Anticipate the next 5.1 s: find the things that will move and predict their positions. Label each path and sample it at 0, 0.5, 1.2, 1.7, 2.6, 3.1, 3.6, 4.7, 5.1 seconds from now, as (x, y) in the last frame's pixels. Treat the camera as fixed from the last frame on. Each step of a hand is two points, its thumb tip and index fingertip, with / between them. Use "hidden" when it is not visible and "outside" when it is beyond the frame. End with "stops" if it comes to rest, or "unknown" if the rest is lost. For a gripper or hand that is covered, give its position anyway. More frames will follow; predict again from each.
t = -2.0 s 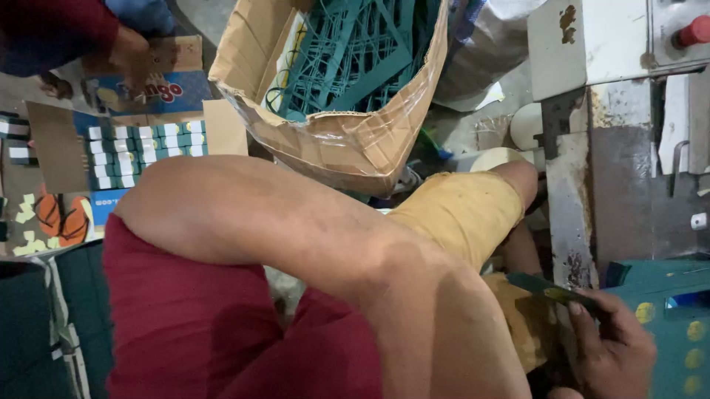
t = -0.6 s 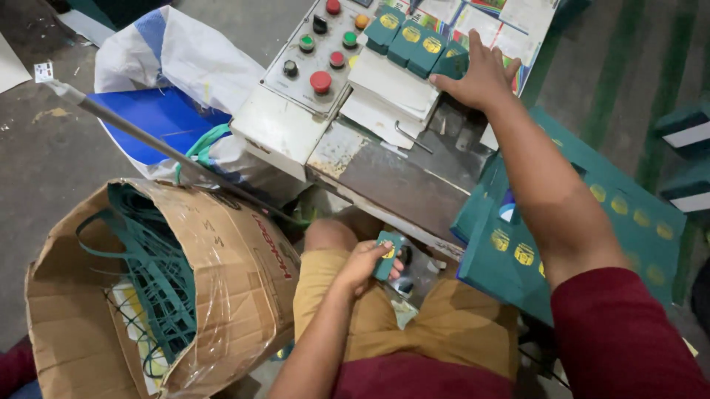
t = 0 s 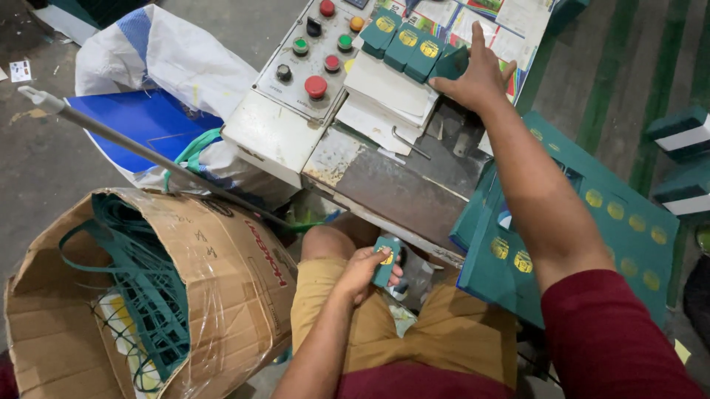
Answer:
small bunch of green tags: (385, 260) (384, 260) (398, 277) (471, 315) (482, 313) (478, 303) (484, 277) (496, 255) (509, 277)
single green tag with yellow logo: hidden hidden hidden hidden hidden hidden hidden (463, 253) (471, 283)
stack of green tags with yellow logo: (448, 67) (453, 72) (468, 82) stops
left hand: (387, 248)/(397, 256) (385, 252)/(394, 260) (401, 266)/(405, 271) (461, 310)/(458, 306) (457, 305)/(465, 288) (450, 293)/(458, 289) (445, 276)/(457, 278) (436, 248)/(436, 254) (456, 270)/(451, 265)
right hand: (434, 85)/(485, 21) (448, 99)/(464, 34) (441, 226)/(439, 193) (465, 297)/(464, 288) (474, 336)/(471, 265) (456, 340)/(474, 252) (474, 273)/(470, 264) (487, 259)/(487, 248) (473, 274)/(466, 256)

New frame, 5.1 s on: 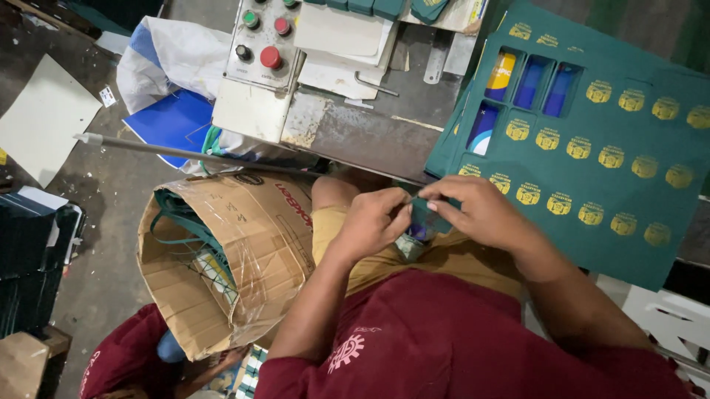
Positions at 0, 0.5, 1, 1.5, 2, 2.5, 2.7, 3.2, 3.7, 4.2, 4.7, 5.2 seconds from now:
small bunch of green tags: (435, 211) (420, 30) outside (390, 1) outside outside outside stops
single green tag with yellow logo: (430, 216) (417, 225) (403, 230) (408, 226) (407, 227) (404, 223) (384, 203) (410, 183) (390, 200) (385, 190) (396, 165) (405, 187)
left hand: (410, 209)/(406, 205) (393, 217)/(389, 221) (379, 225)/(376, 229) (386, 221)/(384, 225) (384, 221)/(381, 224) (378, 220)/(376, 223) (357, 206)/(358, 208) (381, 187)/(380, 183) (386, 201)/(376, 157) (367, 190)/(375, 149) (388, 190)/(387, 178) (388, 205)/(383, 204)
right hand: (432, 207)/(423, 190) (411, 53)/(410, 18) (397, 25)/outside (384, 32)/(388, 2) (395, 28)/outside (385, 26)/outside (385, 49)/(392, 4) (421, 191)/(422, 190) (421, 201)/(407, 201) (423, 192)/(412, 192) (410, 183)/(410, 180) (418, 174)/(418, 164)

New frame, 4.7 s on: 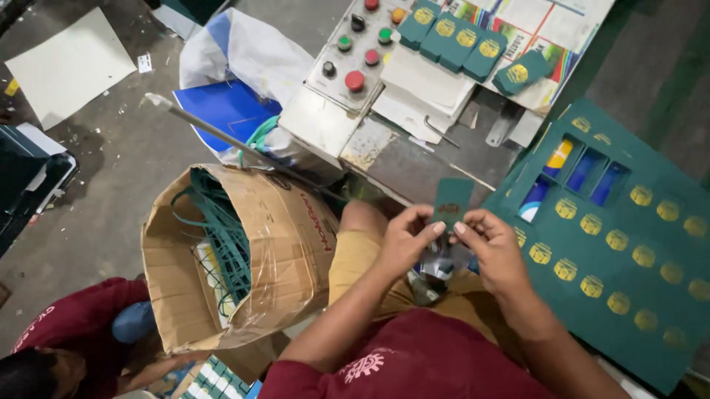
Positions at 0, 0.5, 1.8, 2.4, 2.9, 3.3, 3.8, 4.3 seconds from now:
single green tag with yellow logo: (450, 206) (453, 226) (467, 42) (419, 228) (414, 270) (418, 216) (471, 54) (465, 56)
left hand: (437, 226)/(439, 215) (435, 239)/(429, 237) (380, 224)/(365, 206) (380, 224)/(369, 212) (395, 250)/(397, 250) (375, 216)/(379, 216) (382, 223)/(369, 209) (380, 221)/(367, 209)
right hand: (458, 227)/(458, 224) (469, 221)/(470, 212) (484, 30)/(489, 25) (426, 219)/(433, 197) (412, 267)/(413, 246) (445, 220)/(444, 210) (494, 41)/(495, 33) (477, 36)/(476, 24)

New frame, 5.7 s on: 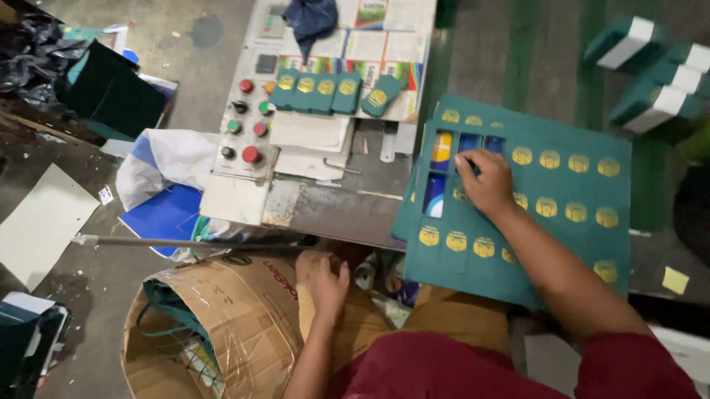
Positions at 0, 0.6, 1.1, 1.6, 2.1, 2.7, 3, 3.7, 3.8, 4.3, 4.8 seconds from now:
left hand: (344, 263)/(331, 254) (388, 257)/(393, 267) (403, 232)/(402, 241) (405, 201)/(407, 217) (408, 196)/(412, 212) (412, 201)/(421, 222) (415, 197)/(428, 217) (396, 192)/(414, 211) (388, 198)/(404, 216) (403, 201)/(409, 201) (418, 195)/(413, 214)
right hand: (457, 160)/(459, 159) (456, 166)/(459, 168) (433, 186)/(434, 185) (418, 191)/(421, 190) (418, 193)/(420, 193) (421, 191)/(427, 194) (425, 191)/(428, 193) (424, 190)/(426, 191) (426, 192)/(427, 194) (424, 200)/(427, 201) (428, 203)/(423, 203)

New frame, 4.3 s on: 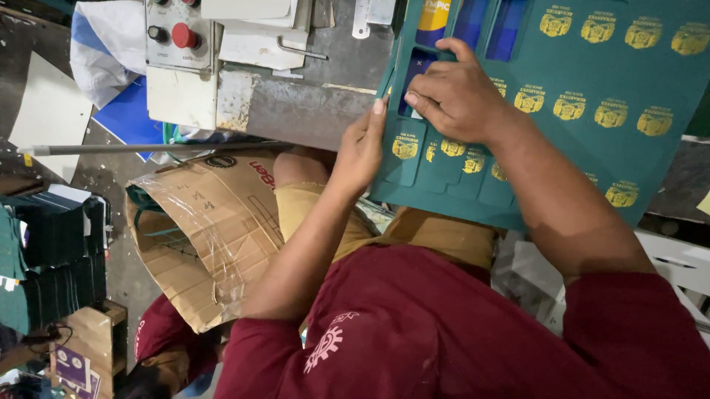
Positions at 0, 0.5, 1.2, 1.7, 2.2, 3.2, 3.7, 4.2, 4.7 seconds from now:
bunch of green tags with QR code: (403, 155) (403, 155) (403, 155) (403, 155) (401, 153) (389, 144) (403, 122) (448, 30) (452, 21)
left hand: (378, 105)/(395, 98) (389, 100)/(394, 121) (396, 108)/(390, 95) (400, 104)/(404, 122) (400, 97)/(414, 121) (383, 99)/(406, 106) (392, 98)/(406, 117) (406, 127)/(388, 127) (430, 189)/(418, 157)
right hand: (409, 99)/(414, 99) (414, 103)/(410, 101) (421, 101)/(417, 105) (413, 97)/(413, 100) (409, 95)/(413, 95) (405, 154)/(382, 143) (424, 119)/(410, 105) (465, 32)/(452, 17) (478, 16)/(468, 18)

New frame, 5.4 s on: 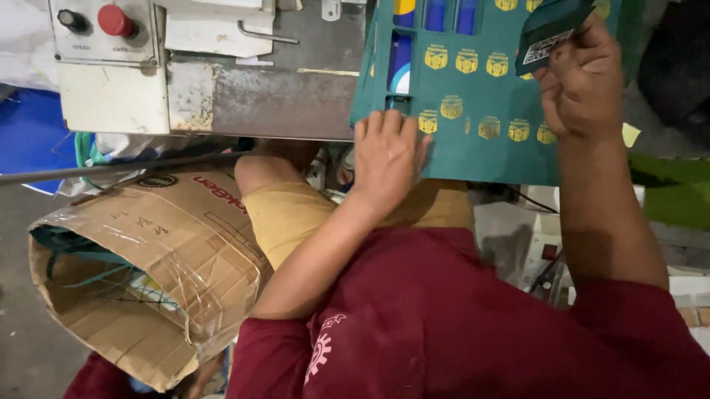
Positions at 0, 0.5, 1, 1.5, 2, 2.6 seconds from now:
bunch of green tags with QR code: (550, 35) (549, 47) (549, 47) (537, 45) (547, 41) (507, 101)
loose green tag with yellow logo: (450, 117) (450, 117) (450, 117) (464, 123) (478, 137) (442, 115)
left hand: (427, 138)/(413, 129) (458, 137)/(444, 65) (459, 144)/(442, 74) (462, 149)/(462, 77) (469, 133)/(475, 102) (454, 152)/(425, 72)
right hand: (557, 48)/(556, 32) (559, 60)/(560, 46) (557, 65)/(557, 48) (544, 62)/(541, 44) (552, 54)/(551, 37) (523, 106)/(530, 72)

